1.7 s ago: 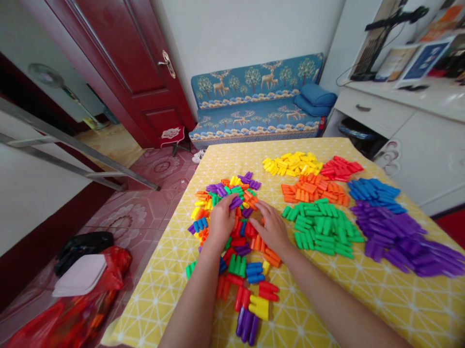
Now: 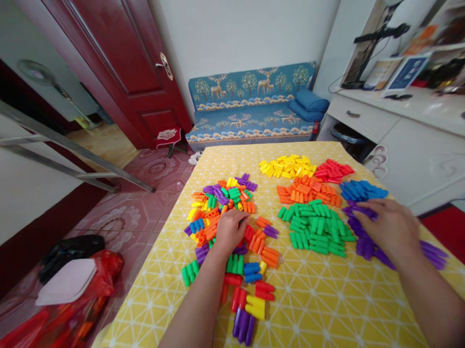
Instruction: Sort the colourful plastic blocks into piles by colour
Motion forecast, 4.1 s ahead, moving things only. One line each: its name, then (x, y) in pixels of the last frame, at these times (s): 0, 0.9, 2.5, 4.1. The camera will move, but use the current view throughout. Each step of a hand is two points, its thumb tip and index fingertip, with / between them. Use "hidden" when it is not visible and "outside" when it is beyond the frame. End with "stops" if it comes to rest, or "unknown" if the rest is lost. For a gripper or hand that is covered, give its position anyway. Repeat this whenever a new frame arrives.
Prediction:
orange block: hidden (257, 212) (329, 194) hidden
left hand: (248, 219)/(252, 216) (251, 221)/(250, 208) (244, 217)/(246, 206) (249, 220)/(252, 220)
right hand: (350, 208)/(355, 207) (255, 216)/(255, 211) (319, 193)/(325, 184) unknown

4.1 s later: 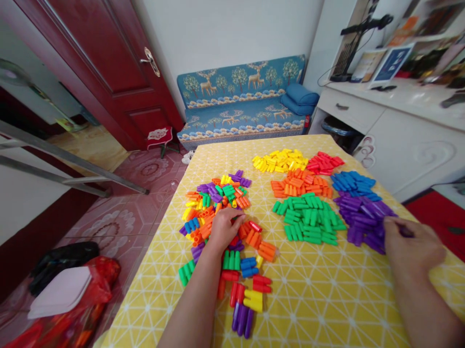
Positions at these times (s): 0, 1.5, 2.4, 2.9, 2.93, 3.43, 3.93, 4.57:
heap of mixed-colour blocks: (224, 234) (224, 234) (220, 231) (215, 217) (215, 218) (217, 206) (215, 199) (222, 196)
single red block: (255, 226) (284, 180) (279, 184) stops
left hand: (244, 216)/(247, 216) (244, 216)/(247, 216) (217, 201)/(229, 203) (219, 275)/(198, 234) (222, 291)/(199, 243) (246, 252)/(226, 220) (244, 207)/(235, 186) (206, 196)/(199, 190)

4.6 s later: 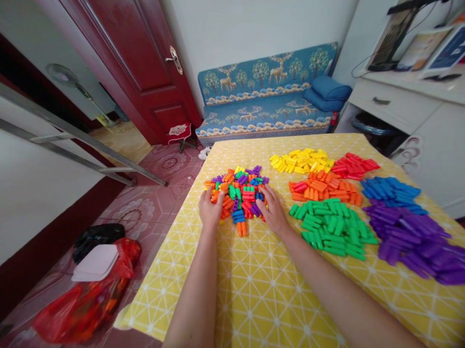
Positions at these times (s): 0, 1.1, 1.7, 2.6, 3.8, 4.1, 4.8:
red block: hidden hidden (244, 184) (246, 185) (374, 164) (371, 166) hidden
left hand: (222, 193)/(215, 186) (244, 193)/(237, 185) (240, 192)/(241, 184) (242, 193)/(242, 185) (252, 197)/(249, 187) (252, 197)/(249, 188) (249, 198)/(252, 193)
right hand: (258, 200)/(259, 188) (261, 199)/(259, 202) (244, 190)/(242, 186) (250, 187)/(247, 185) (373, 168)/(377, 164) (375, 173)/(371, 172) (270, 213)/(262, 196)

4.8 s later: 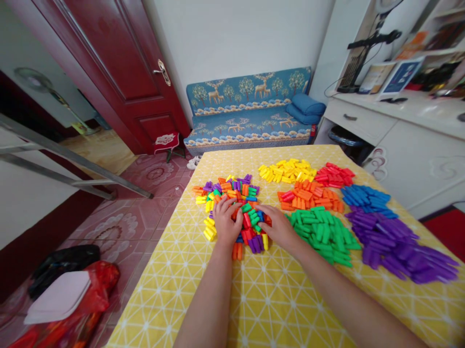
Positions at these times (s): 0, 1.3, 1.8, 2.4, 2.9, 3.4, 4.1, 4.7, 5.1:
blue block: (254, 205) (257, 214) (333, 186) (377, 196) hidden hidden hidden hidden hidden
left hand: (239, 210)/(242, 205) (252, 215)/(254, 212) (254, 214)/(255, 209) (253, 214)/(255, 209) (253, 214)/(254, 207) (254, 212)/(253, 204) (253, 208)/(253, 207) (258, 221)/(258, 213) (257, 217)/(260, 212)
right hand: (261, 224)/(253, 208) (260, 219)/(259, 215) (331, 190)/(336, 184) (368, 198)/(371, 196) (267, 235)/(259, 224) (260, 231)/(260, 217) (265, 221)/(265, 212) (262, 222)/(264, 218) (261, 223)/(263, 222)

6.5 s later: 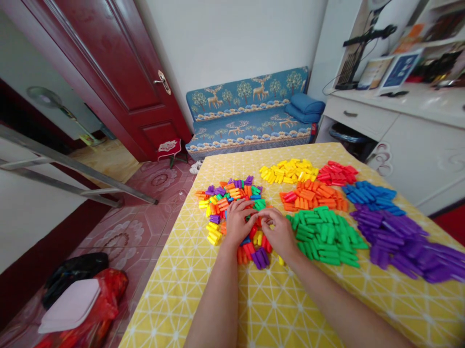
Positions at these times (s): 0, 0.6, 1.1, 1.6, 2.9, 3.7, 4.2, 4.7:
green block: hidden hidden hidden hidden (259, 215) (324, 202) hidden hidden
left hand: (257, 215)/(260, 213) (261, 206)/(262, 195) (264, 206)/(263, 198) (263, 205)/(262, 195) (253, 212)/(257, 203) stops
right hand: (265, 221)/(258, 216) (270, 221)/(267, 213) (270, 221)/(265, 216) (268, 220)/(265, 215) (260, 221)/(260, 213) (317, 201)/(317, 198) (259, 227)/(251, 214) (259, 223)/(257, 215)

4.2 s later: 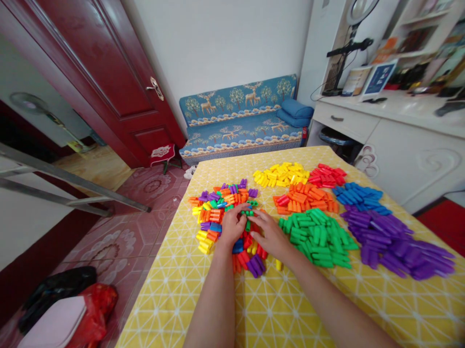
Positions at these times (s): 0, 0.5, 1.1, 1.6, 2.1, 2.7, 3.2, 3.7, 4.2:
green block: (248, 214) (252, 214) (319, 209) hidden hidden hidden hidden hidden hidden
single green block: (248, 226) (250, 226) (270, 238) stops
triple orange block: (261, 215) (261, 215) (261, 215) (259, 217) (275, 192) (273, 196) (281, 203) stops
double green block: (252, 204) (252, 204) (252, 204) (252, 204) (252, 204) (252, 204) (248, 209) (315, 216) hidden
right hand: (253, 232)/(245, 219) (253, 228)/(251, 220) (318, 207)/(317, 208) (262, 221)/(254, 215) (272, 199)/(269, 190) (266, 196)/(265, 193) (254, 213)/(247, 205) (320, 214)/(317, 212) (297, 223)/(301, 214)

